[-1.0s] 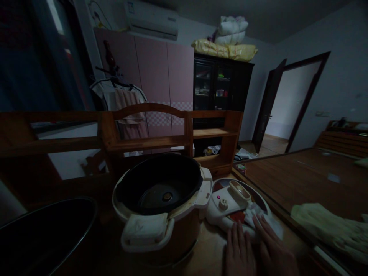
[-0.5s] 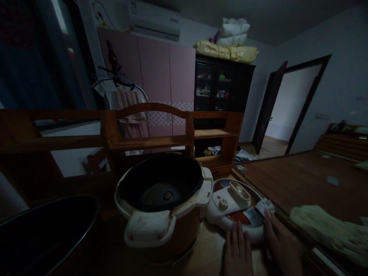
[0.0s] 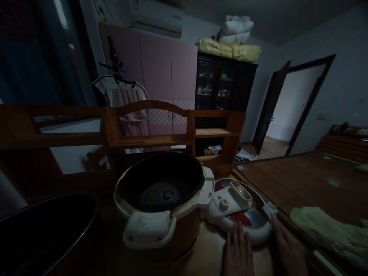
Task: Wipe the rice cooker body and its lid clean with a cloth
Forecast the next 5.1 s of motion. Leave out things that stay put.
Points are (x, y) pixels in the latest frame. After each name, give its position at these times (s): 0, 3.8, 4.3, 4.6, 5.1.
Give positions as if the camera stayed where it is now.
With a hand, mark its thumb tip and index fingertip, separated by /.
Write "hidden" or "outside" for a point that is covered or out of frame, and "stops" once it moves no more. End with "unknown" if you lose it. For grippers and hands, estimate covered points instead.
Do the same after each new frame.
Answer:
white wiping cloth: (270, 211) (220, 207) (215, 214) (229, 209) (234, 198)
right hand: (280, 237)/(273, 215) (228, 227)/(214, 219) (222, 224)/(214, 221) (232, 222)/(224, 218) (245, 210)/(232, 203)

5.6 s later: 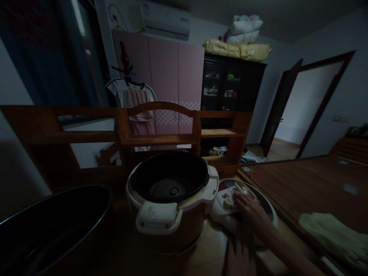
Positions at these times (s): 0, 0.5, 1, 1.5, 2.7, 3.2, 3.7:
white wiping cloth: (232, 195) (230, 194) (228, 192) (229, 194) (220, 193) (218, 207) (231, 213)
right hand: (242, 207)/(231, 200) (244, 207)/(230, 196) (238, 204)/(228, 195) (240, 207)/(228, 195) (227, 198)/(218, 198) (224, 217)/(213, 212) (240, 227)/(225, 220)

